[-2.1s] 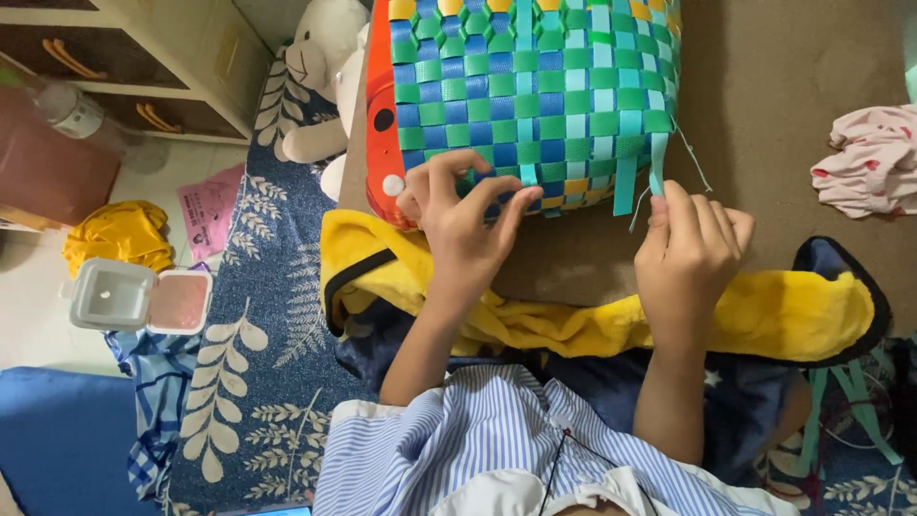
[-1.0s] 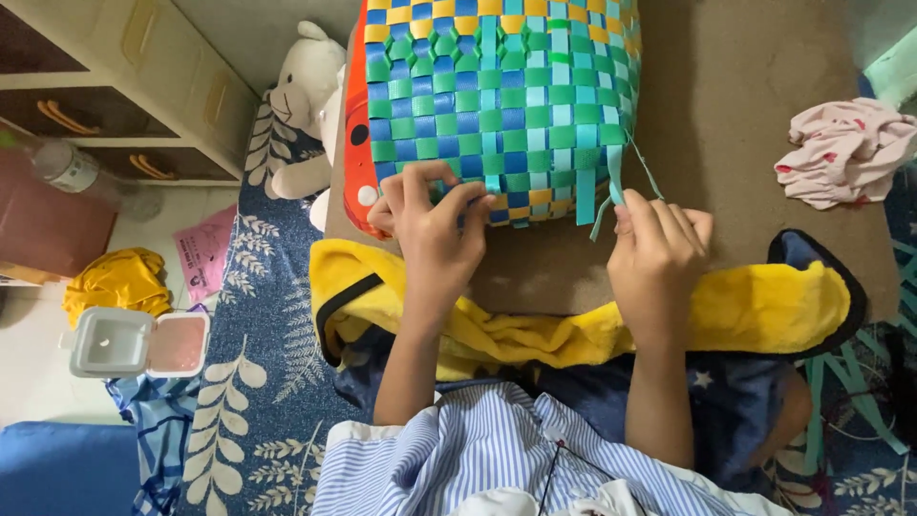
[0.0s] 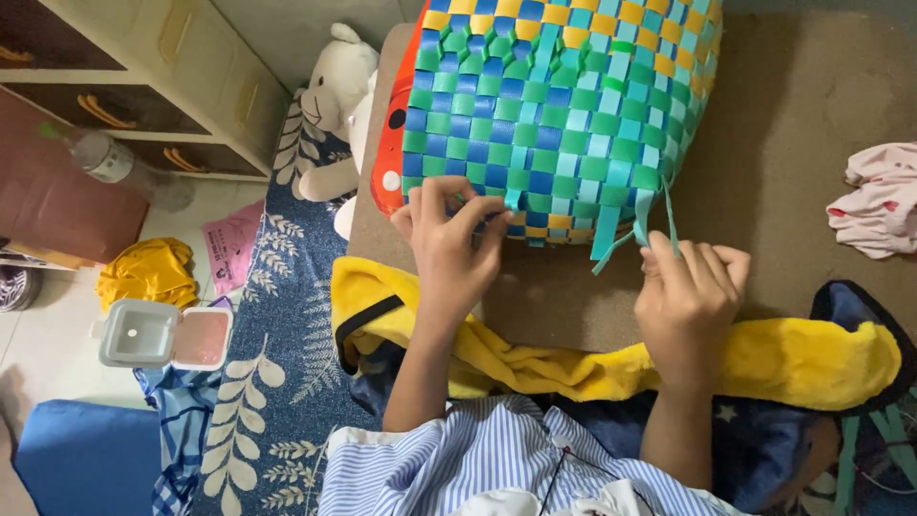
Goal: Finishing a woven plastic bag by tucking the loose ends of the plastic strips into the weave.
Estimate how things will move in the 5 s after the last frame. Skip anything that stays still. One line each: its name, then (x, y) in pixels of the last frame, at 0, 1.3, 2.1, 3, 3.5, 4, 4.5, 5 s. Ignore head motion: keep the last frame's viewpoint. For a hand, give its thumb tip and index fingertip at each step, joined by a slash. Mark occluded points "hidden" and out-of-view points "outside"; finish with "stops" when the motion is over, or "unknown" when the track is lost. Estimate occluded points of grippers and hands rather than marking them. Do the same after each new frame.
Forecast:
left hand: (513, 208)/(506, 208) (489, 220)/(487, 201) (518, 246)/(497, 230) (503, 225)/(501, 210) (509, 210)/(528, 195) (512, 214)/(512, 211) (513, 208)/(515, 210) (512, 215)/(509, 204)

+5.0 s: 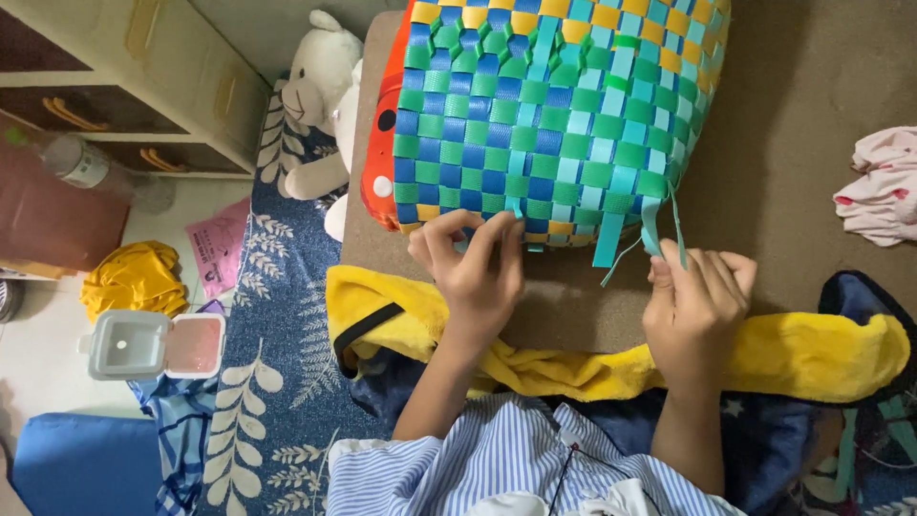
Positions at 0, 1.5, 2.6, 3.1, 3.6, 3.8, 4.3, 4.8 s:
short teal plastic strip: (513, 208) (514, 211) (516, 212) (516, 217) (517, 220) (518, 217) (515, 216) (513, 243)
left hand: (511, 224)/(509, 213) (508, 236)/(502, 225) (512, 231)/(525, 225) (513, 246)/(509, 237) (506, 245)/(515, 233) (506, 244)/(522, 239) (507, 241)/(519, 237) (565, 296)/(554, 258)

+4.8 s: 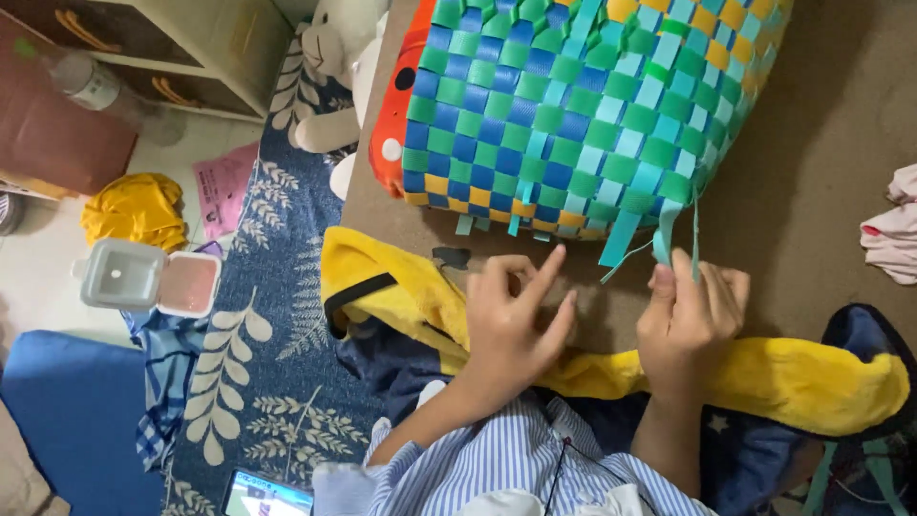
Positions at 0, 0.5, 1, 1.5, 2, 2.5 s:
multicolored woven plastic bag: (580, 106) (579, 104) (585, 99) (595, 101) (593, 107) (597, 117)
left hand: (562, 282)/(555, 242) (561, 291)/(524, 225) (560, 292)/(529, 222) (538, 290)/(519, 221) (514, 228)/(528, 224) (542, 218)/(529, 249)

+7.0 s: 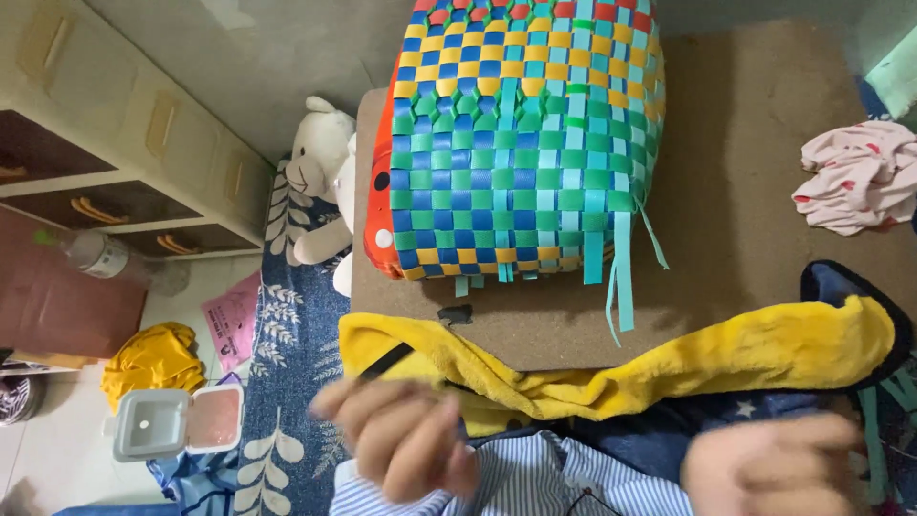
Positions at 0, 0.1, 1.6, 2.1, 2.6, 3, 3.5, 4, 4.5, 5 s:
multicolored woven plastic bag: (524, 143) (524, 143) (501, 139) (508, 145) (512, 148) (511, 157) (514, 161) (516, 153) stops
short teal plastic strip: (506, 271) (506, 271) (485, 260) (492, 266) (494, 269) (492, 279) (503, 289) (498, 281) (503, 269) (505, 273)
left hand: (405, 426)/(403, 402) (468, 375)/(469, 354) (493, 280)/(492, 292) (500, 277)/(496, 293) (498, 275)/(511, 307) (495, 283)/(504, 324) (505, 301)/(510, 332) (469, 294)/(467, 292) (495, 280)/(503, 286) (505, 288)/(506, 279)
right hand: (785, 499)/(734, 505) (742, 473)/(710, 478) (508, 289)/(505, 289) (515, 299)/(516, 304) (493, 275)/(494, 257) (487, 261)/(507, 224) (516, 254)/(513, 256) (513, 280)/(516, 275) (535, 289)/(530, 294) (534, 292)/(534, 298)

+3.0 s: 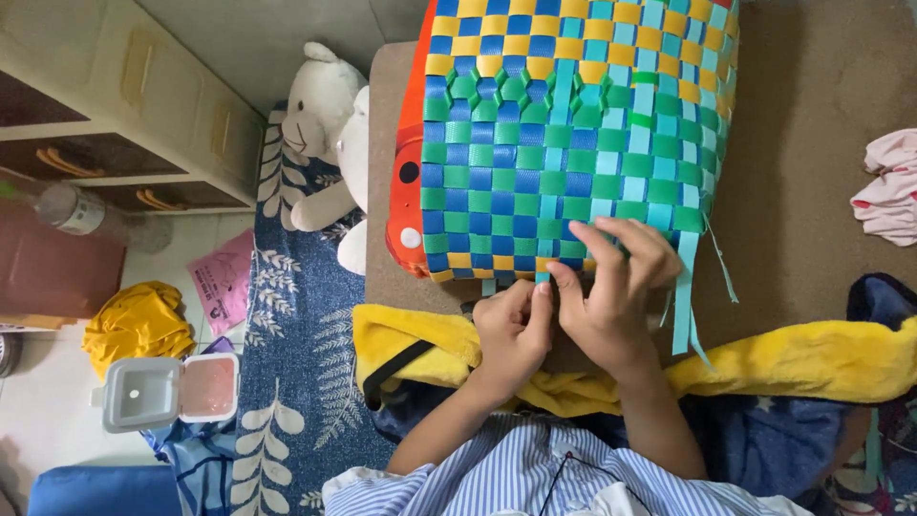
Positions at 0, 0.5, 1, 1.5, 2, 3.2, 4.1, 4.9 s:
short teal plastic strip: (543, 278) (552, 288) (546, 278) (556, 268) (559, 273) (565, 276) (554, 275) (575, 288)
left hand: (543, 280)/(550, 325) (553, 300)/(555, 332) (516, 292)/(515, 290) (551, 281)/(558, 289) (561, 292)/(562, 280) (562, 290)/(557, 286) (549, 288)/(550, 285) (564, 285)/(570, 269)
right hand: (539, 257)/(569, 221) (571, 252)/(570, 254) (561, 277)/(568, 273) (586, 290)/(583, 296) (586, 294)/(588, 301) (585, 299)/(579, 298) (588, 314)/(580, 312) (610, 310)/(600, 293)

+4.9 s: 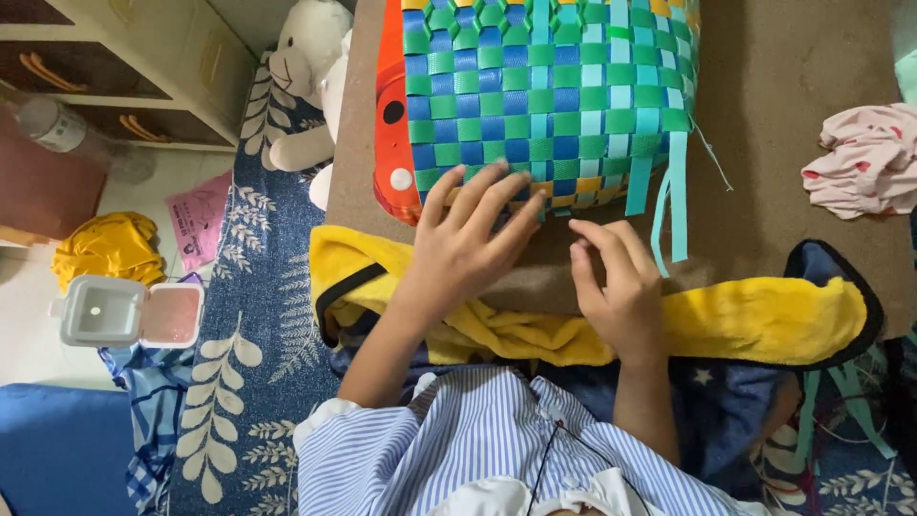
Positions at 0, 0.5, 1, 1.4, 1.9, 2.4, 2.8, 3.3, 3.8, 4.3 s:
multicolored woven plastic bag: (550, 77) (554, 85) stops
left hand: (532, 211)/(539, 193) (496, 153)/(512, 83) (481, 155)/(507, 84) stops
right hand: (575, 244)/(567, 225) (553, 227)/(553, 208) (547, 233)/(554, 223) (546, 230)/(549, 222) (551, 220)/(550, 217) (551, 220)/(554, 218) (556, 223)/(557, 220) (552, 229)/(554, 219) (545, 232)/(548, 218) (563, 223)/(563, 217)

